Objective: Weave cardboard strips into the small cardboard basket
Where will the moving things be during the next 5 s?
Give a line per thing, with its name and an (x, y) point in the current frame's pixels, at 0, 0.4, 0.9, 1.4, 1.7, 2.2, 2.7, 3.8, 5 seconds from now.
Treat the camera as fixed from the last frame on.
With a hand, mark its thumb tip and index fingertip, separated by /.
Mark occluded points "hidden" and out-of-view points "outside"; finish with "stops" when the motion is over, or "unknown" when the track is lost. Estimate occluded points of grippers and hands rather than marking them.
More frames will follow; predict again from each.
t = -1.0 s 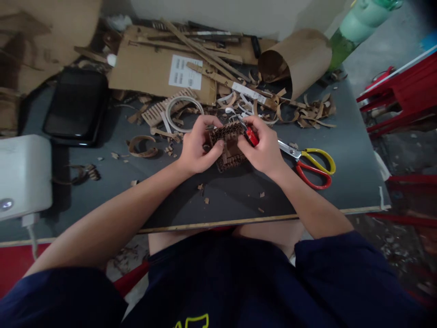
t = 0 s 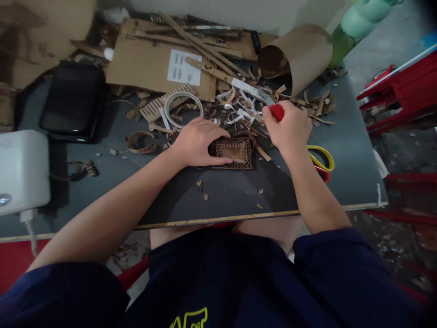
red utility knife: (274, 110) (275, 119) (289, 130) stops
white tape roll: (184, 110) (180, 105) (208, 115) (219, 131) (220, 129) (204, 110) (209, 114) (206, 115) (195, 118)
short piece of white tape: hidden hidden hidden hidden hidden (233, 125) (233, 129) (250, 100) (230, 125)
left hand: (232, 160)/(229, 137) (201, 127)/(202, 112) (217, 126)/(220, 116) (224, 137)/(223, 122) (224, 137)/(221, 123) (216, 130)/(216, 126) (223, 137)/(220, 135) (221, 140)/(221, 132) (225, 126)/(220, 120)
right hand: (263, 107)/(271, 112) (267, 107)/(269, 104) (237, 127)/(232, 116) (233, 130)/(227, 127) (238, 127)/(236, 131) (243, 124)/(246, 127) (232, 133)/(229, 126) (252, 107)/(244, 114) (232, 126)/(234, 114)

